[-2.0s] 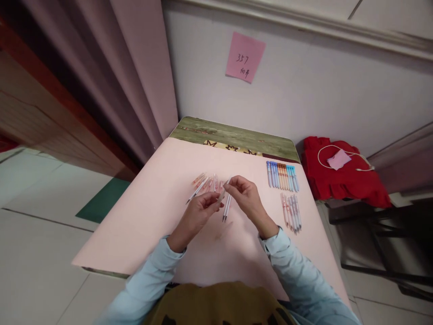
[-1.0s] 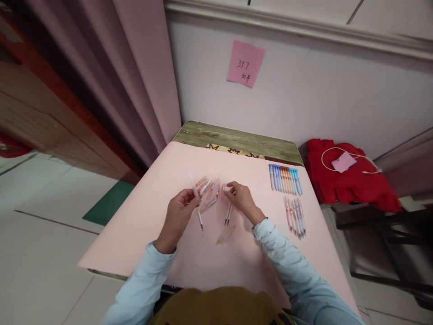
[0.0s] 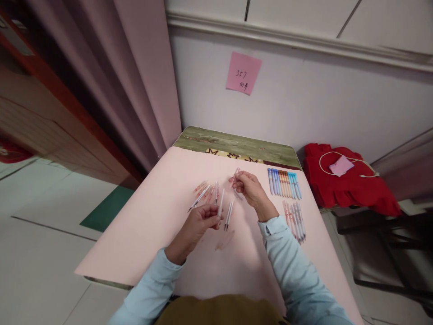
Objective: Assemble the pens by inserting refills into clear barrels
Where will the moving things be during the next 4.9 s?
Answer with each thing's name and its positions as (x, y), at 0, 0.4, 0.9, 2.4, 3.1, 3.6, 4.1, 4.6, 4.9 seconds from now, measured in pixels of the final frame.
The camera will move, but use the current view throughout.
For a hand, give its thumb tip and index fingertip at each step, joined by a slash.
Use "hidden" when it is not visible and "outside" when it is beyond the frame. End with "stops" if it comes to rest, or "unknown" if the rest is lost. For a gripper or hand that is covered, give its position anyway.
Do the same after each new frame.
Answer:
pink patterned pen barrel: (235, 176) (233, 178) (231, 181) (235, 182) (238, 185) (241, 184) (242, 188) (249, 202) (281, 207)
white refill with clear grip: (221, 206) (223, 207) (226, 209) (231, 209) (235, 210) (236, 209) (239, 213) (245, 223) (254, 224)
left hand: (225, 218)/(224, 213) (227, 220)/(226, 213) (227, 217)/(230, 214) (235, 210)/(236, 206) (239, 208)/(239, 206) (242, 210)/(241, 207) (245, 215)/(243, 212) (252, 227)/(246, 221) (246, 227)/(242, 225)
right hand: (234, 174)/(235, 179) (231, 176)/(233, 180) (230, 183)/(226, 181) (232, 189)/(224, 192) (240, 186)/(228, 186) (241, 187)/(231, 189) (240, 194)/(235, 198) (246, 213)/(244, 211) (283, 215)/(284, 214)

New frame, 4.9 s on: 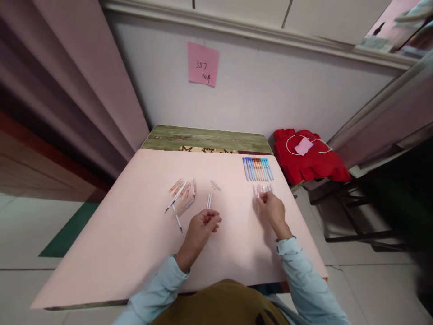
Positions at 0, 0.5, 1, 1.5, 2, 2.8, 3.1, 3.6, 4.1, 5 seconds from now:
white refill with clear grip: (230, 212) (243, 210) (255, 209) stops
white pen refill: (194, 188) (194, 188) (194, 188) (194, 188) (194, 188) (194, 188) (194, 188) (194, 188) (195, 183) (190, 176)
left hand: (221, 216)/(219, 216) (174, 215)/(173, 215) (167, 219)/(166, 216) (177, 215)/(177, 209) (176, 212)/(176, 206) (202, 200)/(200, 193) (176, 199)/(177, 194) (166, 203)/(169, 203) (193, 191)/(194, 192) (191, 187)/(191, 187)
right hand: (258, 199)/(259, 198) (251, 195)/(254, 198) (216, 197)/(220, 204) (212, 199)/(213, 200) (210, 197)/(212, 199) (217, 191)/(217, 193) (217, 189)/(217, 192) (218, 189)/(218, 192) stops

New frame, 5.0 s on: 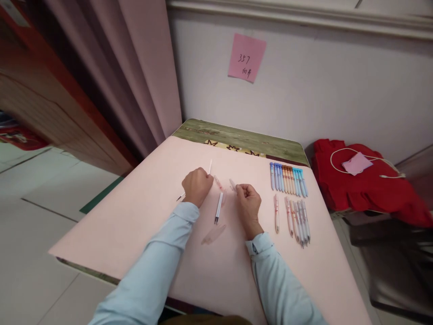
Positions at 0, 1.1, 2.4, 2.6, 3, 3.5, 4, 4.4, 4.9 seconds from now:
white pen refill: (210, 168) (262, 181) (249, 175) (243, 177) (243, 177) (206, 173) (195, 167) (201, 170) (201, 173)
clear pen grip section: hidden hidden (223, 188) (224, 190) (221, 192) (211, 185) (201, 178) (206, 181) (207, 184)
left hand: (208, 179)/(208, 180) (235, 184)/(237, 189) (229, 188)/(232, 183) (228, 190)/(230, 186) (226, 190)/(229, 186) (210, 177)/(209, 176) (201, 173)/(197, 171) (206, 176)/(203, 171) (208, 180)/(199, 162)
right hand: (239, 186)/(238, 190) (263, 178)/(260, 182) (249, 174)/(247, 178) (242, 177)/(241, 181) (242, 177)/(241, 181) (248, 177)/(246, 179) (241, 187)/(241, 190) (243, 188)/(243, 188) (217, 208)/(225, 212)

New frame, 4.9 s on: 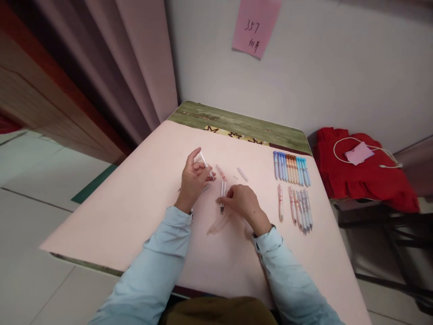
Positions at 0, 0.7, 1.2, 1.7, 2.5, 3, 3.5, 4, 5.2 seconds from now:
white pen refill: (204, 162) (188, 157) (206, 161) (198, 156) (207, 156) (226, 165) (225, 167) (220, 171) (218, 167)
clear pen grip section: (210, 174) (197, 167) (211, 172) (203, 168) (209, 171) (222, 177) (220, 180) (217, 180) (215, 179)
clear pink pen barrel: (217, 225) (216, 226) (227, 210) (235, 186) (224, 163) (241, 145) (237, 146) (228, 152) (222, 149)
left hand: (212, 169)/(201, 150) (195, 162)/(181, 145) (211, 169)/(202, 149) (201, 161)/(200, 155) (211, 163)/(211, 158) (222, 173)/(226, 169) (222, 174)/(227, 171) (218, 173)/(222, 166) (219, 172)/(218, 166)
right hand: (221, 199)/(229, 202) (223, 232)/(220, 220) (236, 218)/(238, 218) (234, 189)/(239, 192) (227, 167)/(228, 170) (237, 149)/(233, 147) (233, 150)/(230, 149) (223, 157)/(222, 161) (218, 162)/(213, 161)

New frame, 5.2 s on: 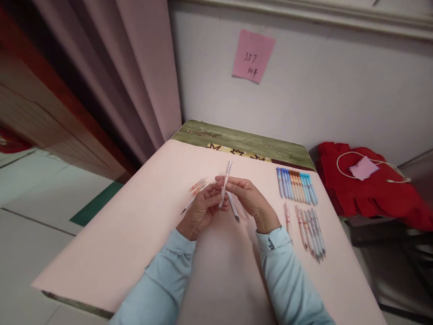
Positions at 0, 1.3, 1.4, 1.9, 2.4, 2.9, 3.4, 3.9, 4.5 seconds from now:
white pen refill: (224, 190) (223, 193) (224, 193) (225, 193) (223, 191) (274, 207) hidden hidden hidden
clear pen grip section: (221, 202) (222, 203) (222, 204) (224, 200) (221, 200) (272, 216) hidden hidden hidden
clear pink pen barrel: (227, 172) (226, 173) (226, 173) (228, 171) (226, 170) (278, 187) (284, 209) (292, 215) (296, 221)
left hand: (225, 196)/(224, 188) (226, 197)/(223, 188) (227, 197)/(222, 189) (224, 190)/(232, 195) (225, 191)/(229, 197) (223, 188)/(225, 191) (204, 214)/(205, 214) (181, 216)/(183, 214) (196, 229)/(190, 232)
right hand: (224, 186)/(218, 183) (223, 184)/(223, 188) (221, 184)/(226, 188) (225, 182)/(218, 185) (222, 181)/(221, 187) (274, 195)/(273, 202) (285, 215)/(293, 218) (293, 221)/(303, 225) (297, 228)/(301, 224)

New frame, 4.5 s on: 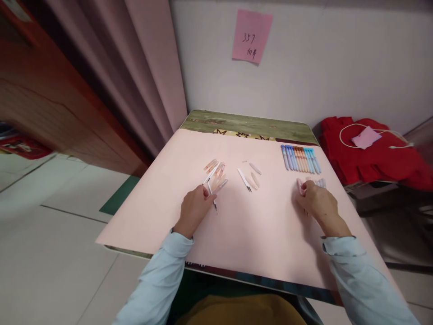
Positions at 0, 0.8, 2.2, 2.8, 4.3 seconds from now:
white pen refill: (212, 196) (211, 194) (275, 164) (261, 171) (259, 148)
translucent peach pen grip: hidden hidden hidden (213, 163) (218, 153)
left hand: (213, 196)/(209, 199) (212, 198)/(209, 206) (234, 161)/(235, 163) (213, 164)/(210, 170) (224, 156)/(223, 156)
right hand: (301, 191)/(304, 189) (258, 174)/(260, 176) (273, 158)/(270, 164) (252, 183)/(260, 184) (261, 148)/(257, 150)

